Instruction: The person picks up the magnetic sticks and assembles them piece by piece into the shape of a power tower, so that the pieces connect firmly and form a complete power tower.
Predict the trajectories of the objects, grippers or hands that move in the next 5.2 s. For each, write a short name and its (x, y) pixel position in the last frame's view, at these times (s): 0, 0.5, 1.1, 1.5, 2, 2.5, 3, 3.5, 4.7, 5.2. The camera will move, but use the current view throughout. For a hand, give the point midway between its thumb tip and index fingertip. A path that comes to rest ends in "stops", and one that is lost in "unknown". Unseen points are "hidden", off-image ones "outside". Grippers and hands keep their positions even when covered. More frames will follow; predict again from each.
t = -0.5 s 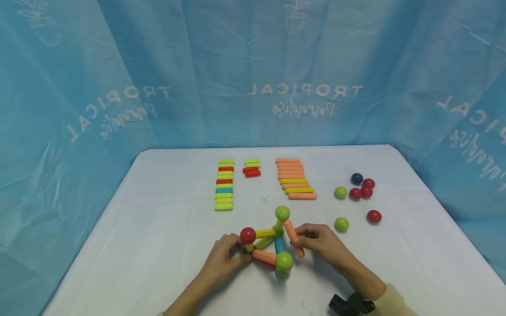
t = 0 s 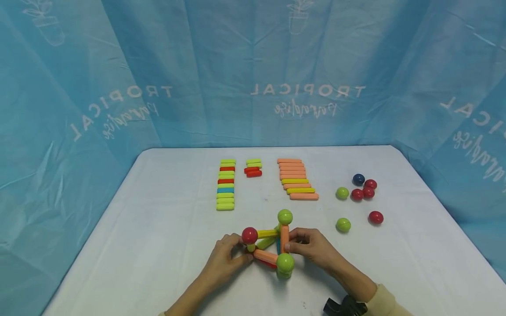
magnetic stick and ball tower: (271, 247) (271, 247) (252, 246) (249, 247) (251, 245) (257, 238) (259, 235) (260, 235) (257, 243) (264, 241)
green magnetic ball: (285, 217) (284, 217) (263, 216) (260, 217) (263, 216) (272, 211) (276, 206) (272, 209) (247, 214) (250, 216)
long peach magnetic stick: (266, 257) (265, 256) (245, 258) (243, 260) (244, 257) (247, 246) (250, 242) (250, 242) (261, 254) (273, 250)
long yellow magnetic stick: (268, 233) (268, 234) (248, 234) (245, 235) (246, 234) (254, 225) (258, 222) (258, 223) hidden hidden
long peach magnetic stick: (285, 239) (284, 239) (264, 239) (261, 239) (262, 238) (268, 233) (271, 230) (271, 231) (260, 230) (267, 230)
short red magnetic stick: (254, 175) (254, 175) (254, 175) (251, 175) (252, 175) (256, 183) (257, 207) (255, 213) (243, 233) (251, 234)
left hand: (246, 251) (246, 250) (228, 254) (226, 255) (226, 251) (233, 240) (236, 235) (236, 236) (236, 266) (238, 257)
right hand: (277, 242) (276, 244) (254, 183) (248, 173) (250, 178) (253, 185) (254, 209) (250, 215) (249, 172) (252, 174)

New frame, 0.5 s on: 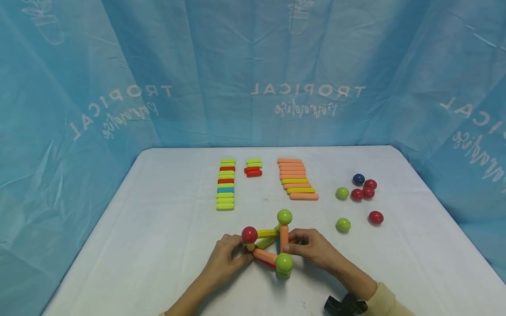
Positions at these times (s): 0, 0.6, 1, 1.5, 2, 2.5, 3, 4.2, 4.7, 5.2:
magnetic stick and ball tower: (271, 247) (253, 246) (249, 247) (251, 245) (257, 238) (259, 235) (260, 235) (257, 243) (264, 241) (265, 240)
green magnetic ball: (285, 217) (263, 216) (260, 217) (263, 216) (272, 211) (276, 206) (272, 208) (247, 214) (250, 215) (251, 216)
long peach magnetic stick: (265, 256) (246, 258) (243, 260) (244, 257) (247, 246) (250, 242) (250, 242) (262, 254) (273, 250) (274, 250)
long yellow magnetic stick: (268, 233) (248, 234) (245, 235) (247, 233) (254, 225) (258, 222) (258, 223) hidden hidden hidden
long peach magnetic stick: (284, 239) (264, 239) (261, 239) (262, 238) (269, 233) (271, 230) (271, 231) (261, 230) (267, 230) (268, 229)
short red magnetic stick: (254, 175) (254, 175) (251, 175) (252, 175) (256, 183) (257, 206) (256, 213) (243, 233) (251, 234) (253, 234)
short red magnetic stick: (251, 170) (251, 170) (251, 170) (251, 170) (251, 170) (251, 170) (251, 170) (252, 169) (255, 171) (267, 189)
left hand: (246, 250) (228, 254) (226, 254) (227, 251) (233, 240) (236, 235) (236, 235) (236, 266) (238, 256) (243, 229)
right hand: (277, 244) (254, 183) (248, 173) (250, 178) (253, 185) (254, 209) (250, 215) (249, 171) (252, 174) (265, 192)

